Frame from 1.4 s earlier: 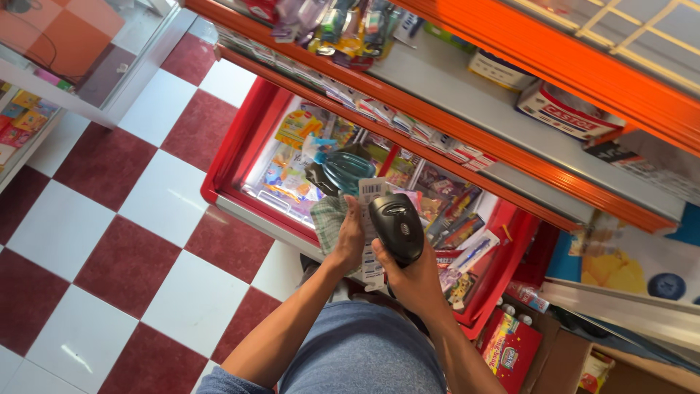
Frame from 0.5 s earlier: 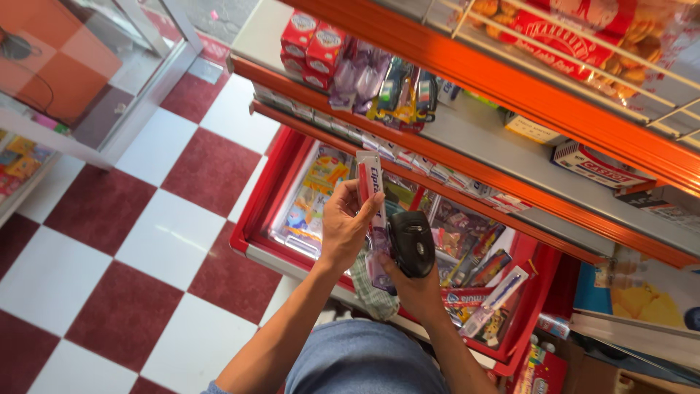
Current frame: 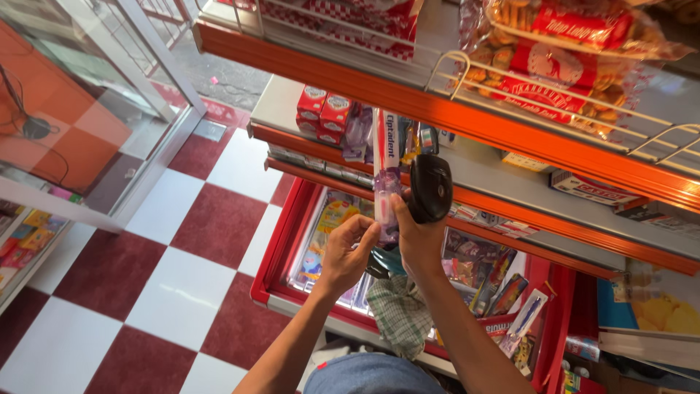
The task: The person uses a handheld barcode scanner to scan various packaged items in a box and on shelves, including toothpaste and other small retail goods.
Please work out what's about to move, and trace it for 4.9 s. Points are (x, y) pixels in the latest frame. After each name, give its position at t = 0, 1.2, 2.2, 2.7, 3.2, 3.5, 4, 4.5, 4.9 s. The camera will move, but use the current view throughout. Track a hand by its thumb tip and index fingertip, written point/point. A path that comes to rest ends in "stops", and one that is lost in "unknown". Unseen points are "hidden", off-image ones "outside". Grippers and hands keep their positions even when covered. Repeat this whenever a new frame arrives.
black handheld barcode scanner: (430, 188) (441, 236) (525, 352) (533, 344) (538, 335) (510, 333) (483, 308) (446, 301) (410, 311)
white and purple Ciptadent toothbrush pack: (386, 175) (356, 144) stops
blue and yellow toothbrush pack: (492, 282) (492, 282) (492, 282) (493, 291) (500, 320) (474, 318) (436, 297) (416, 295) (363, 308)
green and white checkered cloth: (400, 313) (400, 313) (400, 313) (400, 313) (400, 313) (400, 313) (400, 313) (400, 313) (387, 317)
left hand: (378, 228)/(379, 234) (362, 195)/(367, 214) (490, 314)/(479, 308) (476, 306)/(472, 303) (491, 333)/(486, 332) (488, 309)/(491, 295) (427, 277)/(439, 281) (406, 278)/(431, 286) (357, 284)/(373, 283)
right hand: (397, 199)/(405, 195) (417, 242)/(424, 227) (507, 351)/(511, 343) (514, 345)/(516, 335) (511, 335)/(516, 327) (484, 340)/(496, 319) (463, 323)/(460, 323) (426, 318)/(425, 314) (392, 332)/(414, 305)

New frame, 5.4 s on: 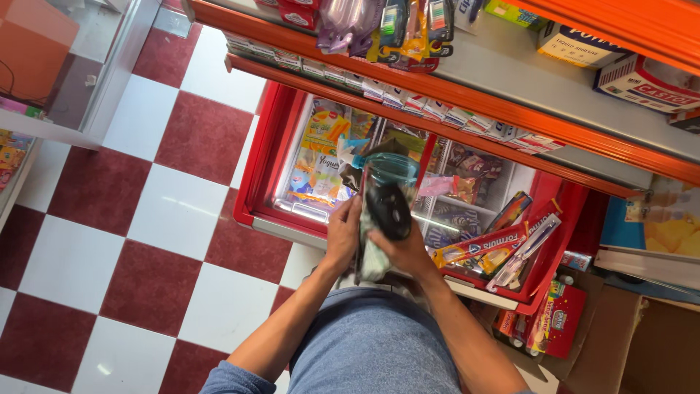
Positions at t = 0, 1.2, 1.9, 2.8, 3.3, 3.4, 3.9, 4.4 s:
black handheld barcode scanner: (388, 210) (443, 141) (440, 73) (508, 271) (524, 295) (529, 297) (540, 285) (557, 242)
blue and yellow toothbrush pack: (361, 219) (392, 81) (392, 20) (365, 27) stops
red Formula toothbrush pack: (483, 244) (483, 244) (483, 244) (483, 244) (464, 243) (463, 243) (438, 244) (445, 266)
green and white checkered cloth: (375, 250) (347, 219) stops
left hand: (358, 200)/(369, 197) (375, 139)/(364, 94) (377, 59)/(362, 47) (477, 262)/(476, 256) (470, 268)/(489, 244) (472, 267)/(484, 241) (486, 261)/(482, 260) (505, 273)/(497, 267)
right hand: (368, 235)/(374, 213) (400, 156)/(409, 144) (399, 87)/(411, 76) (484, 265)/(487, 263) (506, 289)/(507, 281) (509, 293)/(512, 285) (513, 284)/(519, 274) (520, 247)/(529, 235)

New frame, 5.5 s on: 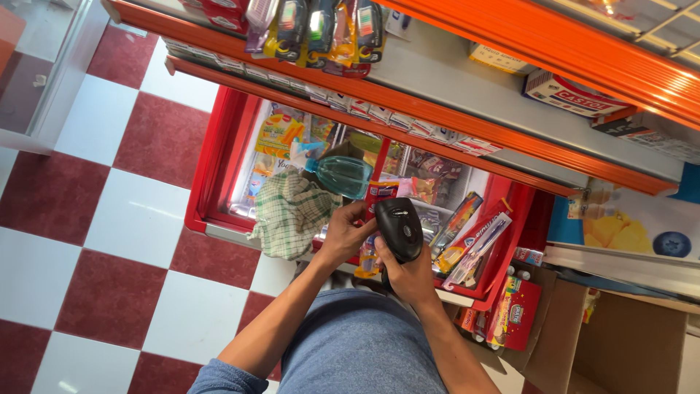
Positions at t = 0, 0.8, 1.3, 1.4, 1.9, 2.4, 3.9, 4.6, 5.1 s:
black handheld barcode scanner: (399, 228) (309, 226) (312, 209) (311, 206) (335, 207) (388, 153) (475, 269) (486, 271) (455, 252)
red Formula toothbrush pack: (374, 227) (253, 234) (250, 237) (260, 234) (275, 195) (331, 95) (355, 37) stops
blue pack with orange toothbrush: (457, 222) (457, 222) (457, 222) (457, 222) (457, 222) (457, 222) (457, 222) (435, 253) (420, 256)
left hand: (380, 219)/(376, 220) (257, 203)/(263, 203) (252, 211)/(268, 212) (264, 205)/(278, 213) (281, 170)/(280, 163) (317, 139)/(302, 104) (433, 260)/(435, 245) (437, 252)/(431, 248) (425, 251)/(424, 250)
right hand: (378, 242)/(379, 242) (298, 243)/(315, 212) (298, 229)/(302, 215) (294, 228)/(298, 217) (314, 223)/(321, 205) (344, 166)/(365, 138) (453, 266)/(457, 262) (467, 270)/(473, 263) (435, 253)/(438, 249)

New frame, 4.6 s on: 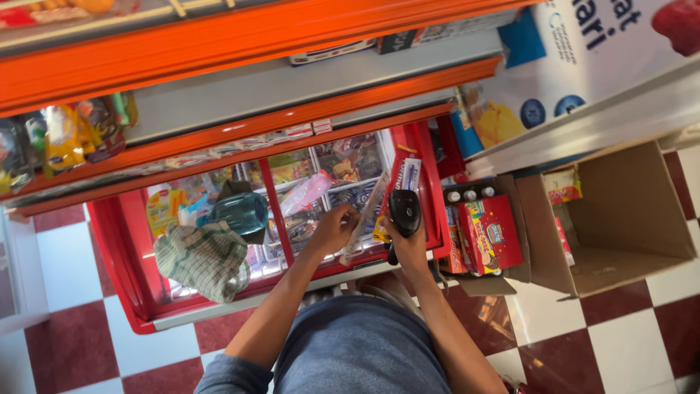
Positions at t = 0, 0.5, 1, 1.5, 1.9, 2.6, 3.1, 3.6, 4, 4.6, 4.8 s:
black handheld barcode scanner: (404, 212) (377, 207) (335, 219) (292, 238) (267, 252) (253, 239) (170, 140) (137, 126) (210, 163) (425, 233) (431, 236)
blue pack with orange toothbrush: (365, 217) (354, 226) (315, 227) (294, 236) (264, 247) (161, 222) (75, 130) (22, 102) (21, 120) stops
white and purple Ciptadent toothbrush pack: (410, 181) (410, 181) (410, 181) (410, 181) (410, 181) (410, 181) (410, 181) (410, 181) (410, 181) (410, 181) (404, 205)
left hand: (358, 217)/(352, 217) (349, 223)/(354, 220) (317, 216)/(327, 218) (273, 224)/(306, 225) (236, 240)/(272, 221) (168, 231)/(159, 213) (117, 208)/(98, 190) (57, 142)/(49, 135) (138, 174)/(138, 171) (372, 239)/(369, 229) (387, 229)/(378, 206)
right hand: (385, 221)/(390, 211) (360, 219)/(362, 213) (320, 238)/(324, 237) (274, 259)/(282, 262) (249, 272)/(255, 272) (228, 260)/(230, 246) (140, 166)/(149, 150) (108, 155)/(116, 131) (184, 188)/(185, 170) (402, 239)/(408, 233) (412, 243)/(415, 235)

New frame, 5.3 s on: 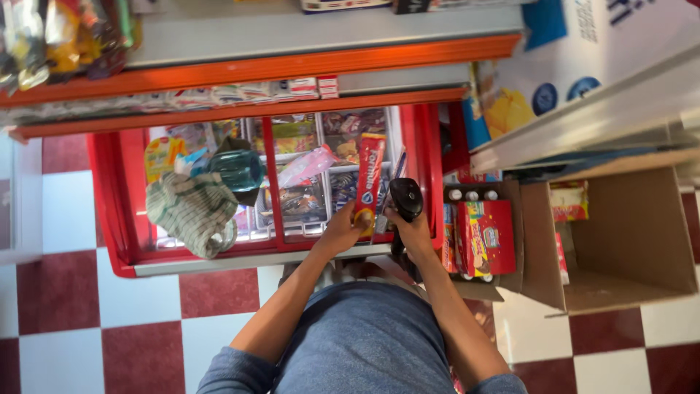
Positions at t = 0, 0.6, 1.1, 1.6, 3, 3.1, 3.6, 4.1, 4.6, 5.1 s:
black handheld barcode scanner: (405, 198) (369, 192) (373, 200) (374, 191) (357, 202) (351, 207) (343, 212) (363, 190) (303, 204) (255, 178)
red Formula toothbrush pack: (369, 184) (316, 196) (314, 202) (307, 208) (324, 211) (325, 210) (327, 208) (306, 209) (272, 200) (148, 173)
white and purple Ciptadent toothbrush pack: (392, 192) (346, 201) (347, 201) (336, 203) (350, 206) (351, 205) (355, 187) (334, 201) (288, 187) (184, 163)
left hand: (367, 222)/(358, 207) (320, 208)/(323, 197) (329, 210)/(337, 204) (334, 209)/(334, 201) (345, 214)/(342, 210) (344, 215)/(342, 210) (346, 216)/(349, 217) (331, 209)/(332, 201) (277, 197)/(279, 184) (181, 164)/(191, 154)
right hand: (387, 212)/(388, 205) (354, 214)/(356, 200) (353, 223)/(356, 211) (355, 209)/(357, 201) (339, 222)/(341, 221) (335, 227)/(338, 226) (326, 233)/(327, 231) (340, 213)/(345, 209) (294, 225)/(296, 205) (235, 228)/(233, 191)

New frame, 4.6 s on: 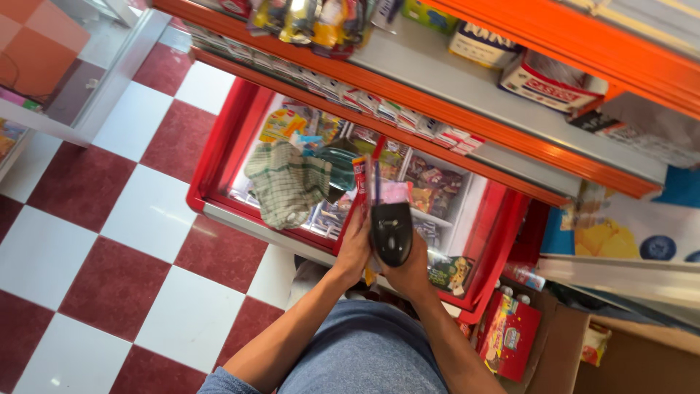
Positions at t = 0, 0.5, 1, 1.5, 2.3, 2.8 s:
black handheld barcode scanner: (392, 233) (371, 192) (364, 158) (370, 135) (354, 104) (369, 40)
red Formula toothbrush pack: (360, 213) (295, 146) (297, 83) (309, 54) (297, 15) (308, 13)
white and purple Ciptadent toothbrush pack: (373, 208) (312, 146) (335, 78) (340, 64) (327, 40) (322, 14)
left hand: (366, 213)/(369, 202) (325, 152)/(332, 146) (316, 100)/(301, 57) (317, 64)/(316, 39) (300, 38)/(297, 14) (298, 55)/(293, 32)
right hand: (374, 247)/(385, 230) (331, 225)/(344, 192) (321, 175)/(337, 152) (325, 140)/(334, 138) (315, 115)/(338, 91) (329, 48)/(348, 33)

